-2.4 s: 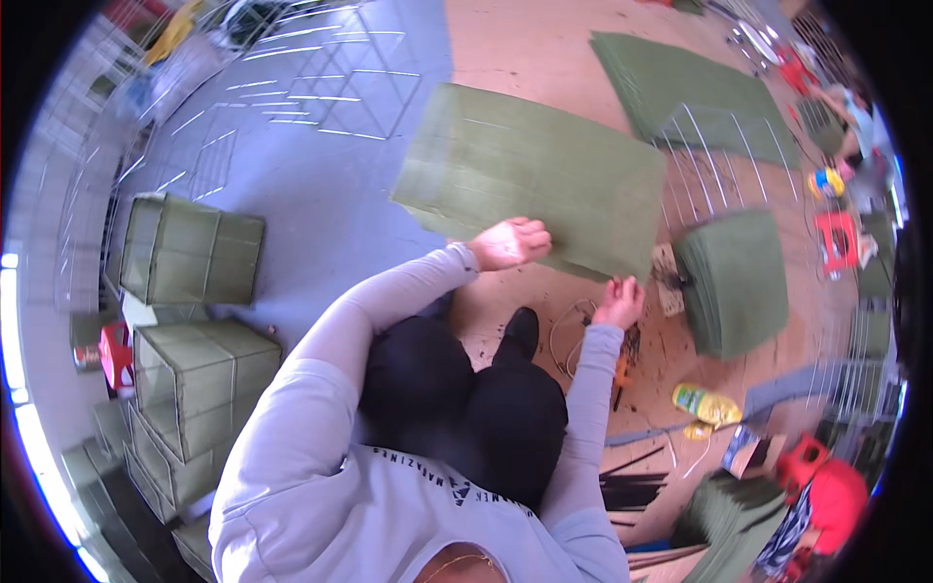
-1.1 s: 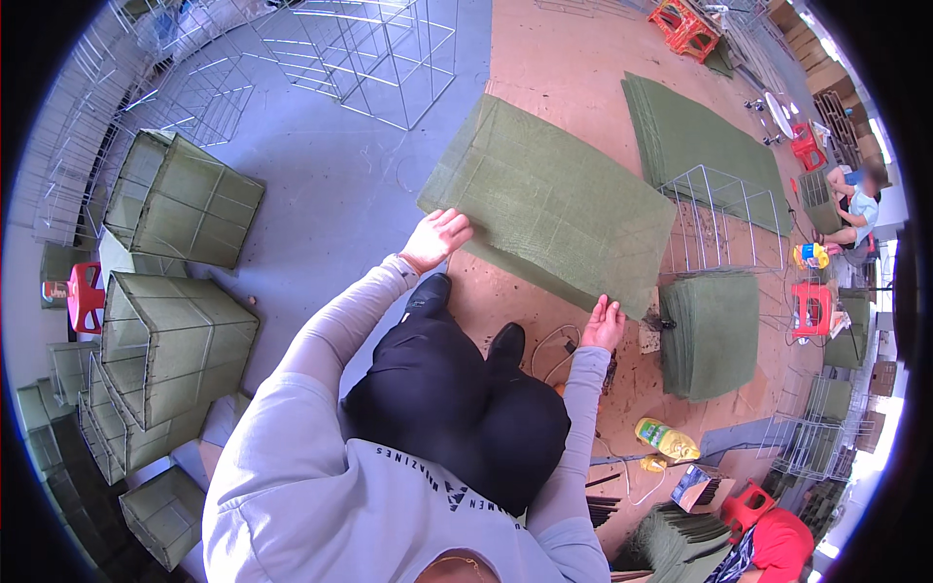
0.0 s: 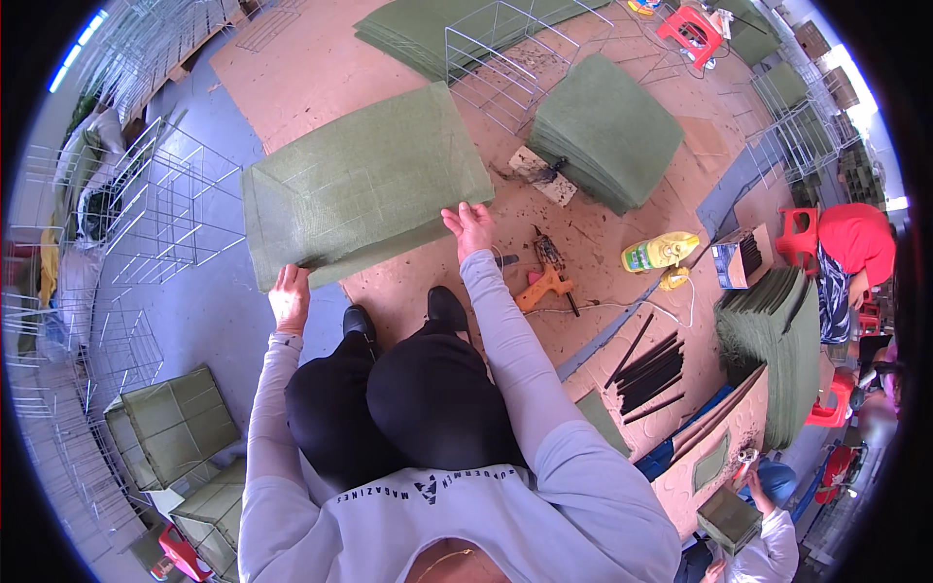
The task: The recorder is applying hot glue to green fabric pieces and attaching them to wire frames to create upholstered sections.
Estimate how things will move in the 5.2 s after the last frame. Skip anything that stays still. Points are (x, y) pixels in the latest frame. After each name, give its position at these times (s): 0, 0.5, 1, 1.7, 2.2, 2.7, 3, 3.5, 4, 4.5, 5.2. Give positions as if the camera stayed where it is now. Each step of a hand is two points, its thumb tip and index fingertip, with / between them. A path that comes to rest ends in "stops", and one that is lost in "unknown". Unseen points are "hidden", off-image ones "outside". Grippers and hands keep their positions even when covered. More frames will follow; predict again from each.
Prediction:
left hand: (303, 278)/(305, 278) (309, 278)/(305, 277) (382, 238)/(394, 204) (386, 244)/(398, 222) (392, 225)/(400, 207) (392, 226)/(401, 207) (391, 227)/(400, 208) (397, 227)/(405, 210) stops
right hand: (462, 203)/(464, 209) (462, 204)/(464, 208) (464, 206)/(465, 208) (465, 203)/(465, 205) (471, 181)/(471, 183) (472, 171)/(471, 180) (478, 178)/(476, 187) (477, 177)/(475, 186) (456, 190)/(457, 194) (482, 161)/(481, 181) (493, 176)/(486, 184)

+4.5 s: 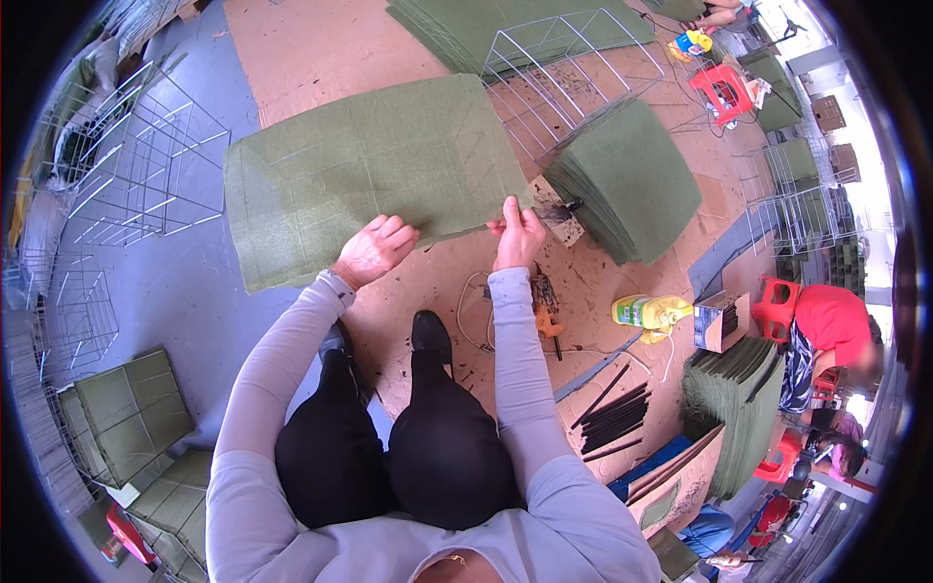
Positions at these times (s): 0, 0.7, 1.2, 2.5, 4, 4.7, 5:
left hand: (404, 250)/(416, 235) (402, 257)/(417, 239) (407, 257)/(407, 255) (434, 231)/(421, 227) (424, 229)/(428, 219) (429, 230)/(435, 216) (431, 231)/(437, 218)
right hand: (512, 197)/(505, 218) (515, 212)/(505, 219) (514, 208)/(506, 216) (512, 207)/(504, 207) (509, 205)/(493, 186) stops

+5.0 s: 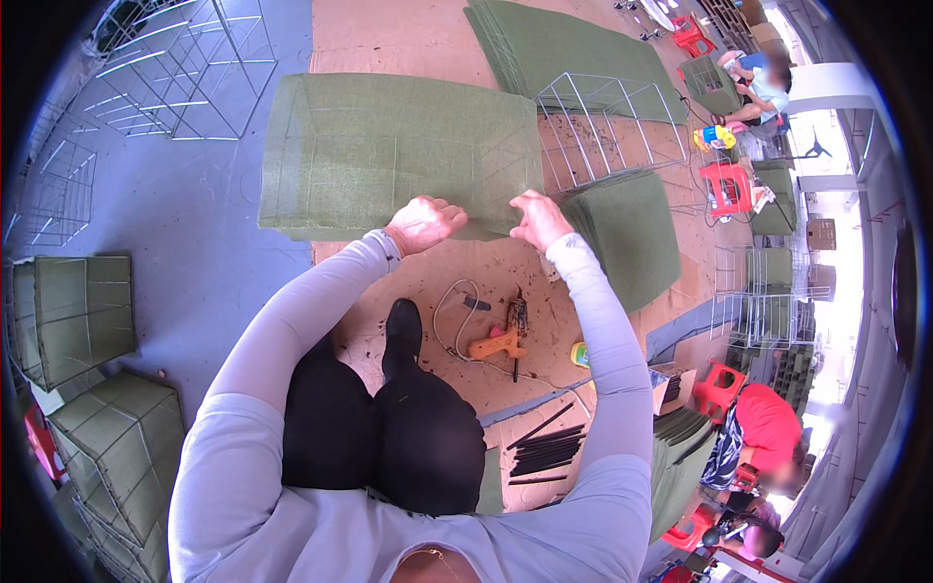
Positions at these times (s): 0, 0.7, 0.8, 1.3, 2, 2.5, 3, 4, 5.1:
left hand: (447, 226)/(457, 216) (445, 231)/(454, 219) (437, 244)/(445, 226) (417, 220)/(426, 235) (417, 224)/(419, 235) (452, 228)/(456, 237) (448, 226)/(448, 239) (417, 222)/(422, 240) (387, 223)/(395, 237)
right hand: (512, 224)/(516, 210) (474, 218)/(484, 179) (471, 221)/(476, 182) (468, 222)/(475, 182) (468, 223)/(483, 180) (468, 223)/(481, 180) (468, 223)/(483, 179) (437, 219)/(455, 170) (407, 215)/(417, 165)

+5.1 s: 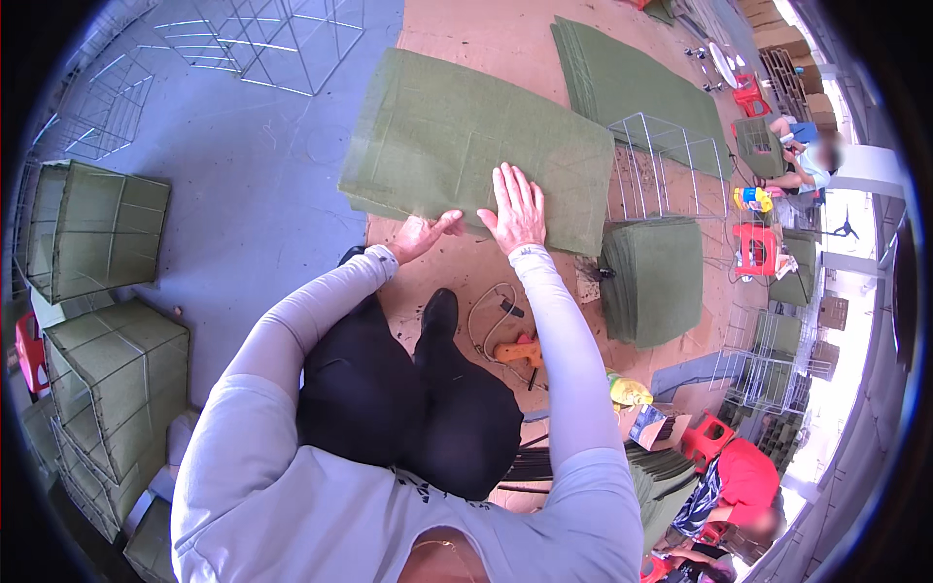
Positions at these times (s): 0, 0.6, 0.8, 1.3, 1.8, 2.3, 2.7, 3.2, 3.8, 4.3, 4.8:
green fabric sheet: (478, 149) (482, 151) (478, 152) (480, 152) (480, 154) (474, 153) (473, 156) (480, 155) (487, 158) (499, 157) (507, 163)
left hand: (460, 215)/(460, 230) (428, 198)/(431, 228) (422, 203)/(427, 228) (423, 204)/(430, 223) (373, 186)/(380, 216) (375, 191)/(372, 215) (371, 192)/(377, 219) (351, 186)/(360, 210) (341, 191)/(348, 206) (459, 205)/(467, 148) (438, 239)/(481, 180)
right hand: (479, 212)/(501, 168) (455, 199)/(475, 159) (453, 200)/(474, 160) (427, 203)/(453, 152) (422, 205)/(445, 157) unknown

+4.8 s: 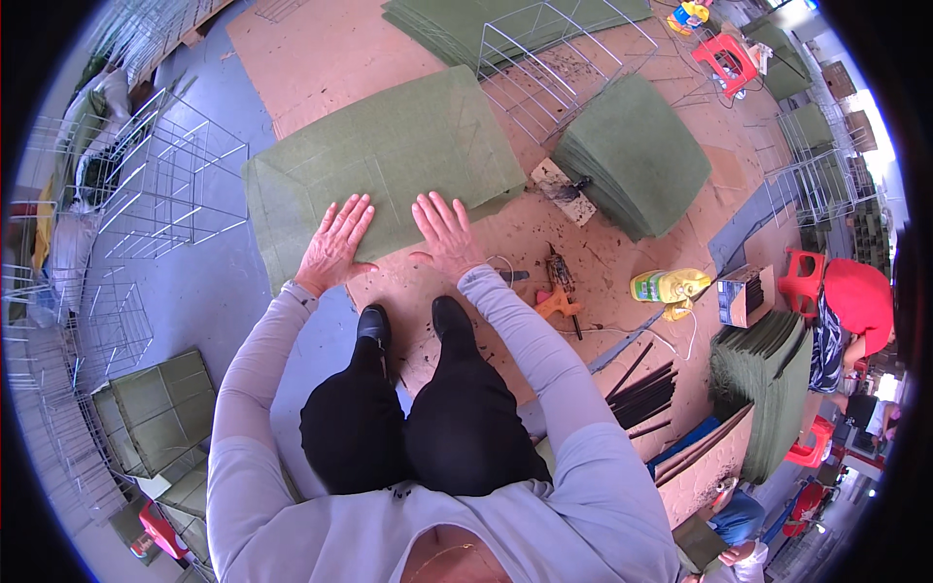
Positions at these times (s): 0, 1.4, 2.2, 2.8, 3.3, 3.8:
green fabric sheet: (382, 172) (367, 177) (362, 178) (362, 177) (361, 176) hidden
orange hot glue gun: hidden (580, 299) (452, 274) (452, 273) (462, 272) (470, 270)
left hand: (376, 272)/(369, 204) (386, 213)/(390, 187) stops
right hand: (411, 260)/(415, 204) (568, 309)/(576, 299) (450, 289)/(448, 278) (450, 286)/(448, 277) (459, 285)/(457, 276) (471, 280)/(467, 277)

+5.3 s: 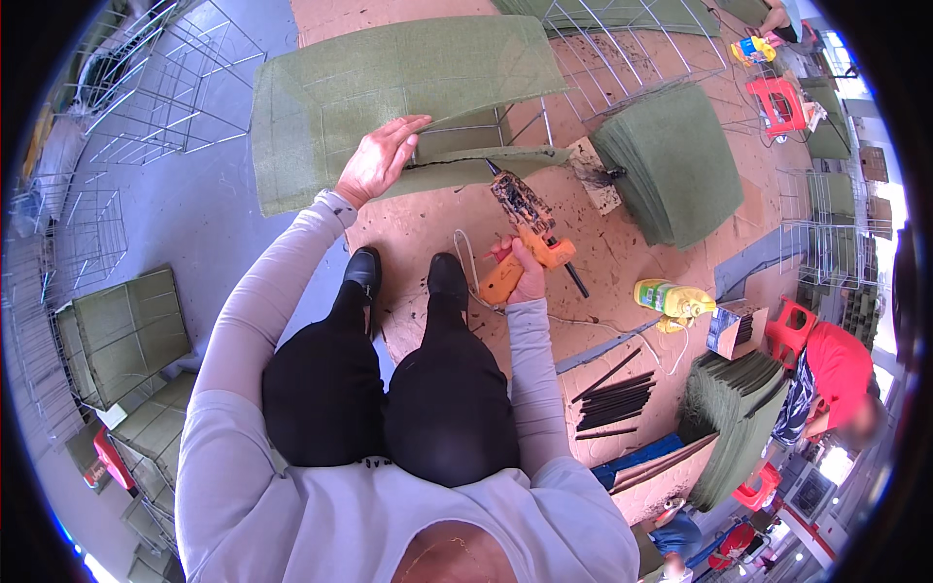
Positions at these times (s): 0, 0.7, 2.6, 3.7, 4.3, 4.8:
orange hot glue gun: (529, 238) (539, 236) (558, 235) (566, 238) (546, 234) (525, 234)
right hand: (515, 243)/(513, 234) (527, 239)/(524, 225) (549, 237)/(545, 223) (558, 237)/(552, 223) (534, 238)/(529, 223) (513, 241)/(508, 225)

